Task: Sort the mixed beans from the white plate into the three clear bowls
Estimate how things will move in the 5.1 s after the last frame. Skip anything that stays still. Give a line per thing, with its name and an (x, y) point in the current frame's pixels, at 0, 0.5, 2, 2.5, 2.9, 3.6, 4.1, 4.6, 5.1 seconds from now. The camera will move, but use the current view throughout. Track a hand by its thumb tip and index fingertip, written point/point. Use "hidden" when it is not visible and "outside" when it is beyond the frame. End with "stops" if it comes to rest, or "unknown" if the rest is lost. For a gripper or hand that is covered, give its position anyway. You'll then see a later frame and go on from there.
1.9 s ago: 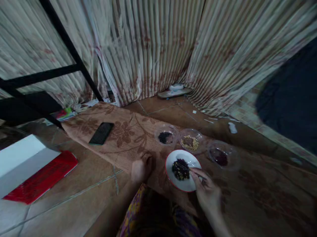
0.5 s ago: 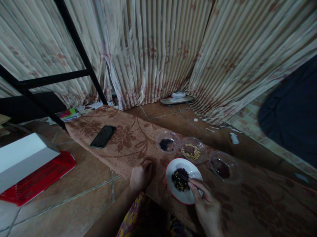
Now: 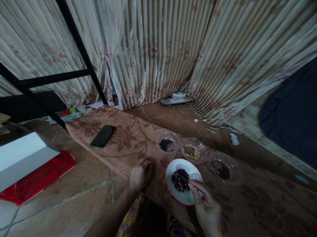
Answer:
metal tweezers: (190, 183) (190, 183) (190, 184) (192, 184) (217, 167) (192, 184) (191, 184) (191, 183) (201, 181)
right hand: (192, 187)/(190, 183) (191, 187)/(190, 183) (191, 187)/(190, 184) (193, 188)/(192, 184) (211, 167)/(210, 165) (193, 187)/(191, 184) (193, 188)/(191, 185) (192, 189)/(190, 185) (202, 183)/(201, 180)

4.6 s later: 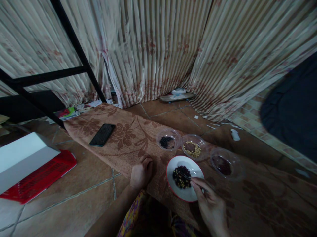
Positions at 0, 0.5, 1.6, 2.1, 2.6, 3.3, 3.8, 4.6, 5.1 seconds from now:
metal tweezers: (192, 180) (202, 178) (191, 180) (191, 180) (201, 178) (193, 184) (189, 180) (221, 163) (207, 184)
left hand: (151, 163)/(153, 163) (151, 163)/(153, 163) (151, 163)/(153, 163) (151, 163)/(153, 163) (151, 162)/(153, 162) (151, 163)/(153, 163) (151, 163)/(153, 163) (150, 162)/(153, 162) (163, 169)/(166, 165)
right hand: (193, 186)/(191, 182) (203, 180)/(202, 176) (192, 182)/(190, 178) (191, 183)/(189, 179) (201, 179)/(200, 175) (194, 186)/(192, 182) (189, 182)/(187, 179) (215, 159)/(214, 158) (204, 186)/(201, 181)

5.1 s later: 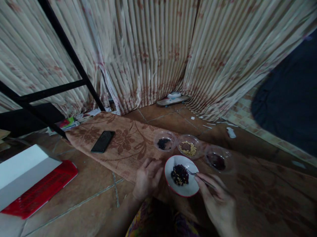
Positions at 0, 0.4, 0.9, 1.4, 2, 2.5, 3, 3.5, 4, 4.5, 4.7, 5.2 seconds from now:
metal tweezers: (200, 178) (188, 180) (170, 171) (168, 166) (169, 168) (169, 168) (169, 166) (156, 139) (157, 145) (169, 164) stops
left hand: (161, 168)/(163, 165) (183, 178)/(186, 177) (177, 173)/(179, 174) (173, 168)/(172, 166) (173, 171)/(174, 170) (173, 171)/(177, 170) (172, 168)/(174, 168) (163, 140)/(161, 141) (167, 148)/(164, 147) (177, 167)/(177, 167) (175, 167)/(176, 165) (174, 167)/(175, 166)
right hand: (197, 180)/(195, 176) (198, 194)/(196, 184) (214, 198)/(210, 193) (210, 196)/(205, 193) stops

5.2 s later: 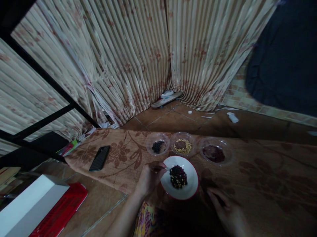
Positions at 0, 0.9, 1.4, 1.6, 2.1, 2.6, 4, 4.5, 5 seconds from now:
metal tweezers: (161, 168) (165, 171) (164, 171) (163, 170) (162, 170) (162, 169) (160, 167) (141, 145) (145, 153)
left hand: (167, 171)/(168, 170) (169, 172)/(173, 171) (168, 172)/(173, 171) (168, 172)/(172, 171) (168, 171)/(171, 170) (166, 171)/(170, 169) (166, 169)/(166, 167) (149, 146)/(147, 146) (154, 154)/(153, 153)

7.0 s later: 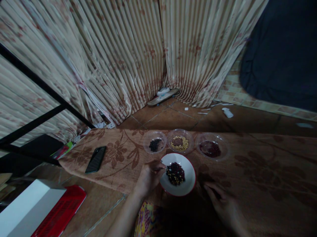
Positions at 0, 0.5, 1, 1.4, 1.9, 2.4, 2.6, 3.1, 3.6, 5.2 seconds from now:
metal tweezers: (159, 169) (160, 168) (160, 168) (159, 168) (157, 166) (141, 147) (142, 152) (158, 169) (159, 168) (142, 147)
left hand: (166, 170)/(170, 170) (164, 169)/(169, 170) (164, 169)/(168, 169) (164, 169)/(169, 170) (163, 167)/(164, 166) (149, 146)/(148, 146) (150, 152)/(149, 151) (163, 172)/(164, 170) (164, 172)/(166, 172) (148, 146)/(148, 146)

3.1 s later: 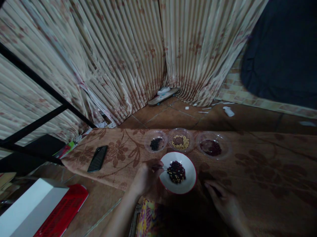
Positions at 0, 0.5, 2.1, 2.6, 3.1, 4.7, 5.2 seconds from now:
metal tweezers: (159, 167) (160, 167) (143, 146) (160, 167) (161, 168) hidden (160, 169)
left hand: (164, 170)/(165, 169) (165, 170)/(166, 170) (149, 145)/(149, 145) (163, 171)/(166, 168) (164, 170)/(168, 168) unknown

